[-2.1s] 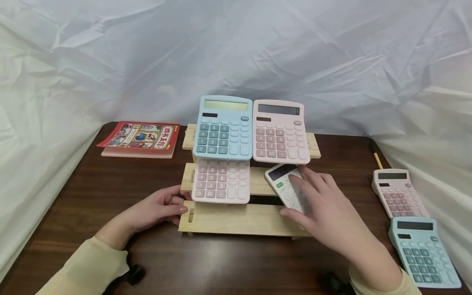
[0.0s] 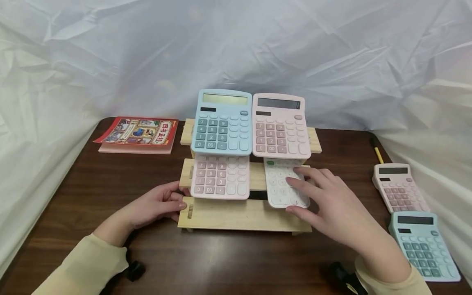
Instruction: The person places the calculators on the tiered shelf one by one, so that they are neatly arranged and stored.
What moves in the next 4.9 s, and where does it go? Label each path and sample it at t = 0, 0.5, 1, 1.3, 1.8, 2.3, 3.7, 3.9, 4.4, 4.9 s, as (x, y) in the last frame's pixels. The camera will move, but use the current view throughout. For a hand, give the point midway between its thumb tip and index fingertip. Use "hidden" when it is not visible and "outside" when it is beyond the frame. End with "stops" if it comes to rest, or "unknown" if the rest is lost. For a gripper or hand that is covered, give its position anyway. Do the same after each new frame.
blue calculator: (425, 245) (425, 245) (425, 245) (425, 245) (425, 245) (425, 245) (425, 245) (419, 252) (393, 249) (325, 256)
left hand: (188, 201) (188, 200) (189, 201) (188, 201) (188, 200) (188, 201) (187, 209) stops
right hand: (290, 198) (290, 192) (292, 192) (296, 193) (298, 194) (310, 196) (415, 227) (419, 229) (394, 225) (324, 236)

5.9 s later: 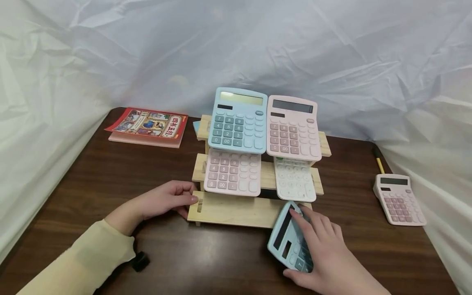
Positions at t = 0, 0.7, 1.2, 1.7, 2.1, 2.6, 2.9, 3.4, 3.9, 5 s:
blue calculator: (303, 246) (275, 233) (269, 234) (259, 224) (252, 220) (248, 216) (247, 214) (239, 212) (233, 209) (228, 207)
right hand: (291, 242) (262, 235) (263, 251) (254, 238) (257, 235) (257, 231) (257, 231) (254, 236) (251, 237) (245, 254)

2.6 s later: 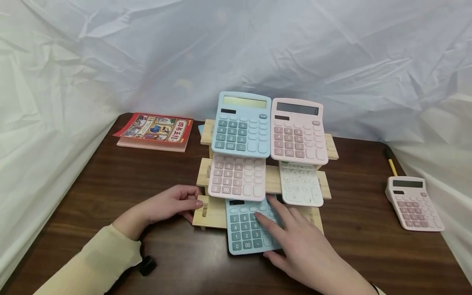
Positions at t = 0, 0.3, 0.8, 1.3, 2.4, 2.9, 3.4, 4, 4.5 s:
blue calculator: (253, 220) (251, 219) (244, 216) (238, 214) (233, 211) stops
right hand: (261, 237) (262, 237) (259, 241) (256, 243) (250, 260) (252, 263) (291, 264) (366, 215) (400, 206)

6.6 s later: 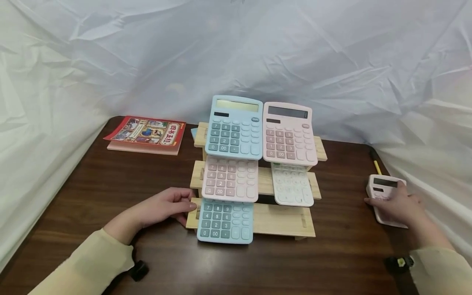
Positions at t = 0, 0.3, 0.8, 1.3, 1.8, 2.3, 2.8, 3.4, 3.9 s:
pink calculator: (391, 201) (382, 202) (363, 213) (344, 234) (332, 248) (321, 250) (305, 246) (298, 237) (292, 237)
right hand: (391, 192) (384, 191) (360, 203) (337, 228) (324, 248) (313, 254) (296, 244) (287, 234) (294, 249)

